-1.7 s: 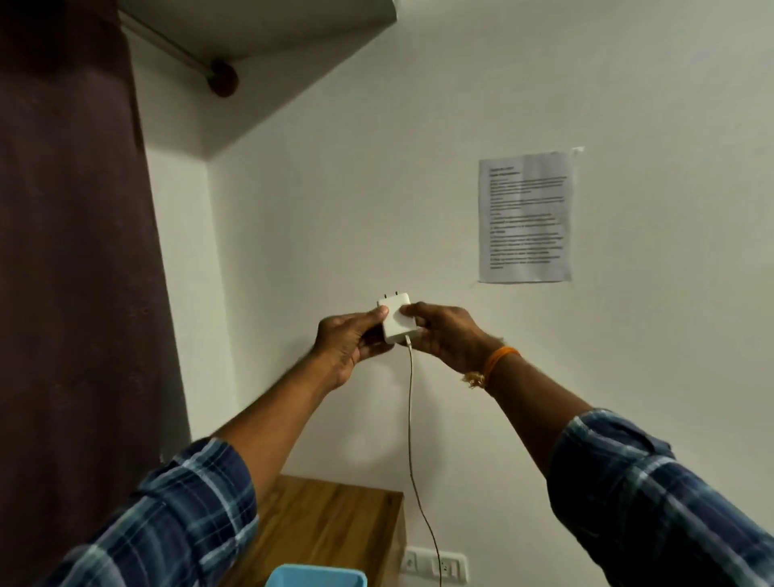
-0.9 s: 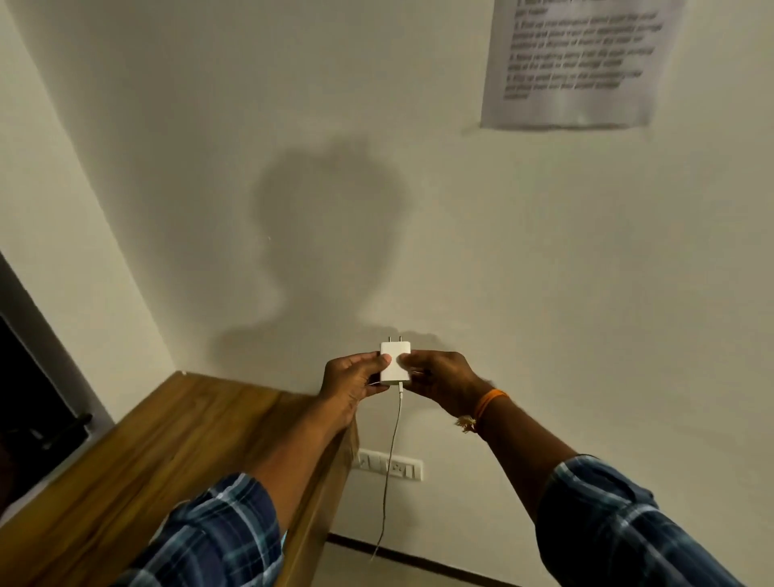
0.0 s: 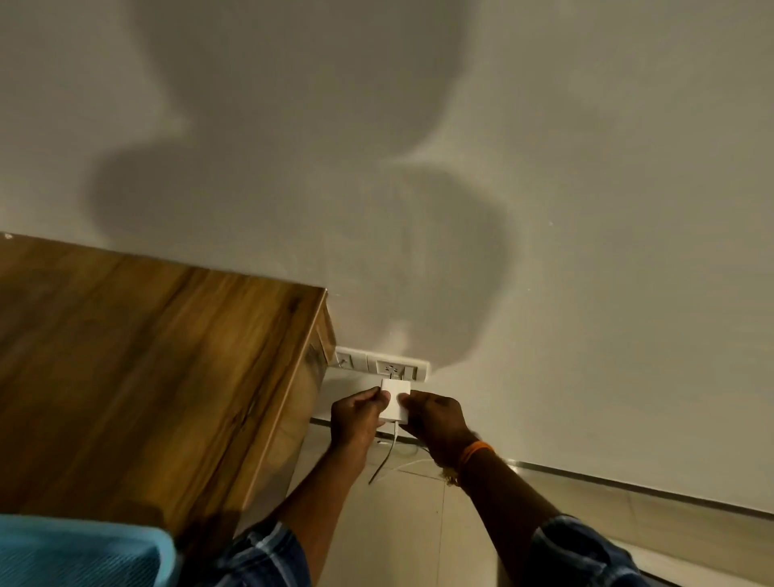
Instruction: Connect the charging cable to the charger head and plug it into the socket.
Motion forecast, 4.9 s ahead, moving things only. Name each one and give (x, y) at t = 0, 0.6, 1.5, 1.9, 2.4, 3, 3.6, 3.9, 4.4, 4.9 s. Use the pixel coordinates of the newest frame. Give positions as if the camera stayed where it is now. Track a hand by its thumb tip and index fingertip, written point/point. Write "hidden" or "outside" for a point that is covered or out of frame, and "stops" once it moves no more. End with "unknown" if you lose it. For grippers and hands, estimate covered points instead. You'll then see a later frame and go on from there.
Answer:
white charger head: (394, 399) (387, 388) (388, 387) (388, 381) (384, 387) (394, 419) stops
white charging cable: (385, 460) (362, 465) (363, 472) (363, 465) (383, 481) (379, 488) (354, 500) (399, 536) (360, 514) (380, 491)
left hand: (385, 396)/(380, 391) (380, 393)/(374, 386) (383, 390)/(376, 376) (384, 381)/(371, 368) (382, 383)/(379, 383) (391, 522)/(395, 512) (373, 519)/(387, 523) (410, 569)/(418, 564) (364, 510)/(373, 496) (362, 418)/(384, 443)
right hand: (403, 400)/(399, 404) (393, 395)/(392, 395) (394, 394)/(393, 394) (394, 386)/(394, 386) (398, 392)/(394, 394) (409, 532)/(399, 504) (397, 548)/(389, 541) (382, 493)/(376, 485) (376, 479)/(381, 491) (391, 516)/(371, 521)

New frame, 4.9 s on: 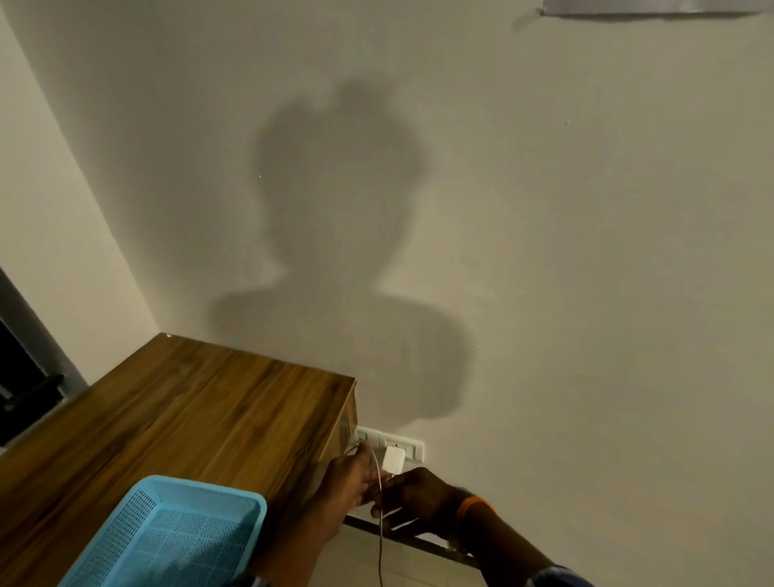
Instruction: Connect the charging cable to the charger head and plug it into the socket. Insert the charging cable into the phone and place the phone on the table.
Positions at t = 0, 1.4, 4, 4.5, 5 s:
white charging cable: (380, 490) (352, 395) outside outside outside
left hand: (373, 445)/(384, 466) (373, 353)/(385, 414) unknown
right hand: (385, 502)/(374, 508) (362, 355)/(356, 359) outside outside outside

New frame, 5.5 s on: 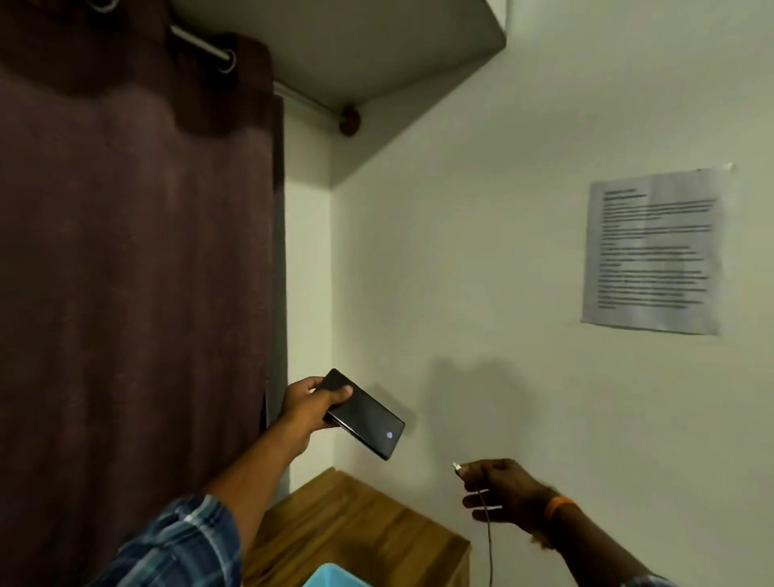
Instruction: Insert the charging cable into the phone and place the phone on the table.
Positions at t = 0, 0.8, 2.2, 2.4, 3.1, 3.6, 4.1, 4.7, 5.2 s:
white charging cable: (489, 533) (514, 495) (519, 495) (518, 497) (512, 492) (515, 490) (524, 494) (534, 510) (549, 507)
black smartphone: (363, 415) (446, 398) (448, 397) (444, 394) (442, 391) (442, 389) (444, 395) (453, 411) (471, 410)
left hand: (352, 395)/(338, 389) (433, 376)/(422, 361) (431, 374)/(419, 363) (425, 375)/(413, 366) (423, 375)/(412, 368) (423, 374)/(412, 367) (424, 376)/(413, 368) (434, 389)/(425, 380) (435, 390)/(442, 381)
right hand: (457, 477)/(460, 485) (490, 437)/(485, 432) (484, 422)/(479, 418) (496, 417)/(488, 416) (489, 417)/(481, 412) (494, 408)/(487, 403) (491, 417)/(485, 414) (503, 437)/(502, 427) (521, 433)/(517, 431)

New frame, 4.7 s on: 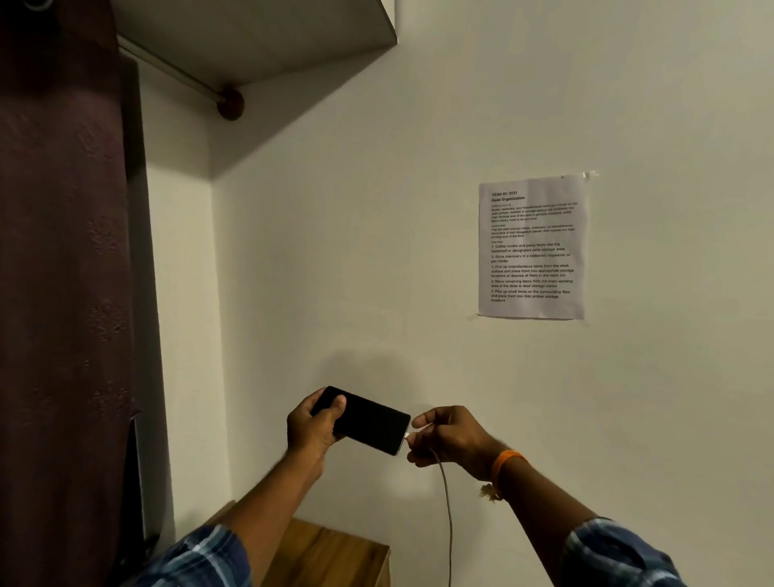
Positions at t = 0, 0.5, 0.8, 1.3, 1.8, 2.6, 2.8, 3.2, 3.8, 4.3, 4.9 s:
white charging cable: (449, 508) (463, 501) (460, 536) (414, 575) outside (392, 582) stops
black smartphone: (364, 420) (382, 416) (376, 444) (356, 514) (345, 538) stops
left hand: (342, 401)/(332, 392) (344, 401)/(350, 390) (337, 438)/(342, 431) (323, 501)/(325, 499) (317, 525)/(318, 524) (396, 551)/(400, 543) outside outside outside outside (414, 508)/(404, 496)
right hand: (416, 442)/(414, 430) (432, 433)/(428, 431) (422, 454)/(420, 455) (393, 525)/(390, 525) (375, 544)/(368, 547) (428, 575)/(428, 569) outside outside outside outside (440, 515)/(437, 517)

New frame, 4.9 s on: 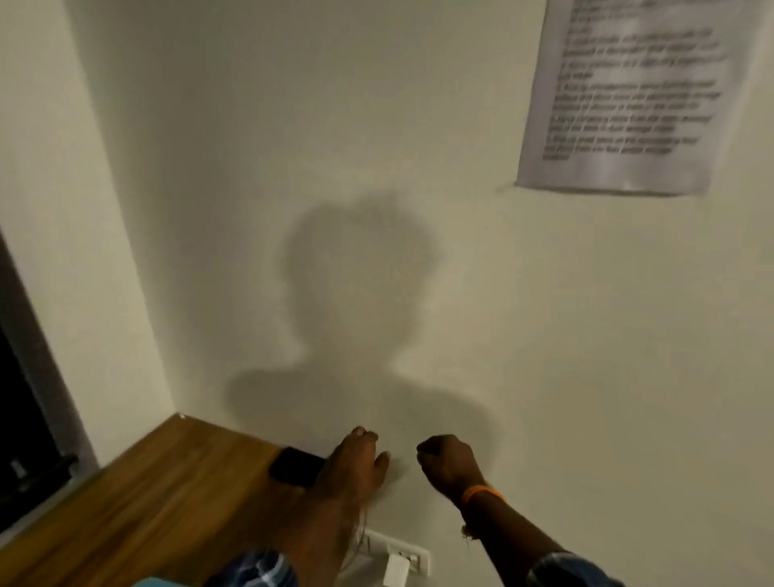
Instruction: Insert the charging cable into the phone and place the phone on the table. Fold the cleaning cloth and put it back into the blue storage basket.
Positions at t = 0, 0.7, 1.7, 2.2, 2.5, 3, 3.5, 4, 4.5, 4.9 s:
blue cleaning cloth: hidden hidden outside outside outside outside (72, 438) (197, 463) outside (224, 456)
left hand: (388, 450)/(376, 431) outside outside outside unknown
right hand: (423, 459)/(418, 459) (241, 149)/(252, 140) outside outside outside outside (4, 437)/(19, 427) (183, 471)/(193, 466) outside (221, 582)/(232, 584)

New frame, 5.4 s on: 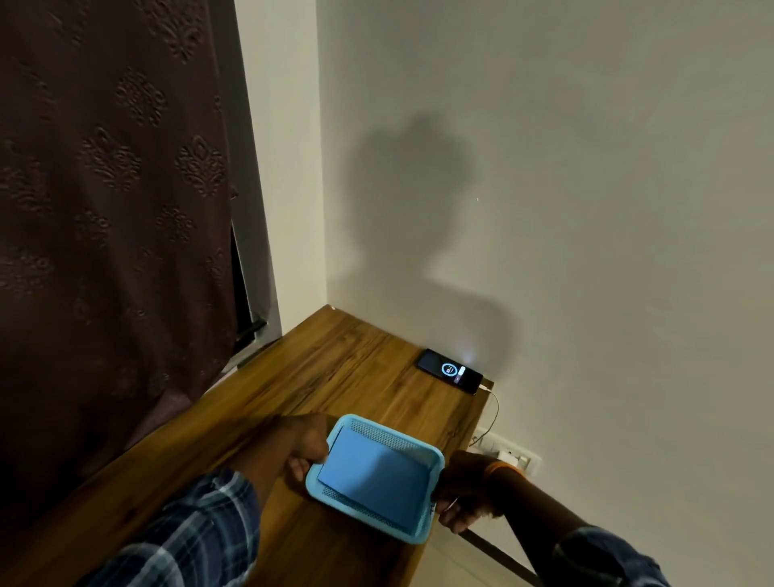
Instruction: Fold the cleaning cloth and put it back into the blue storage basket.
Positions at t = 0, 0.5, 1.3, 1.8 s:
blue plastic basket: (375, 478) (381, 335) (362, 332) (363, 328)
left hand: (321, 458)/(319, 454) (320, 322)/(330, 324) (325, 321)/(330, 320) (327, 310)/(332, 295)
right hand: (441, 500)/(436, 503) (442, 357)/(446, 361) (395, 348)/(395, 350) (416, 330)/(419, 340)

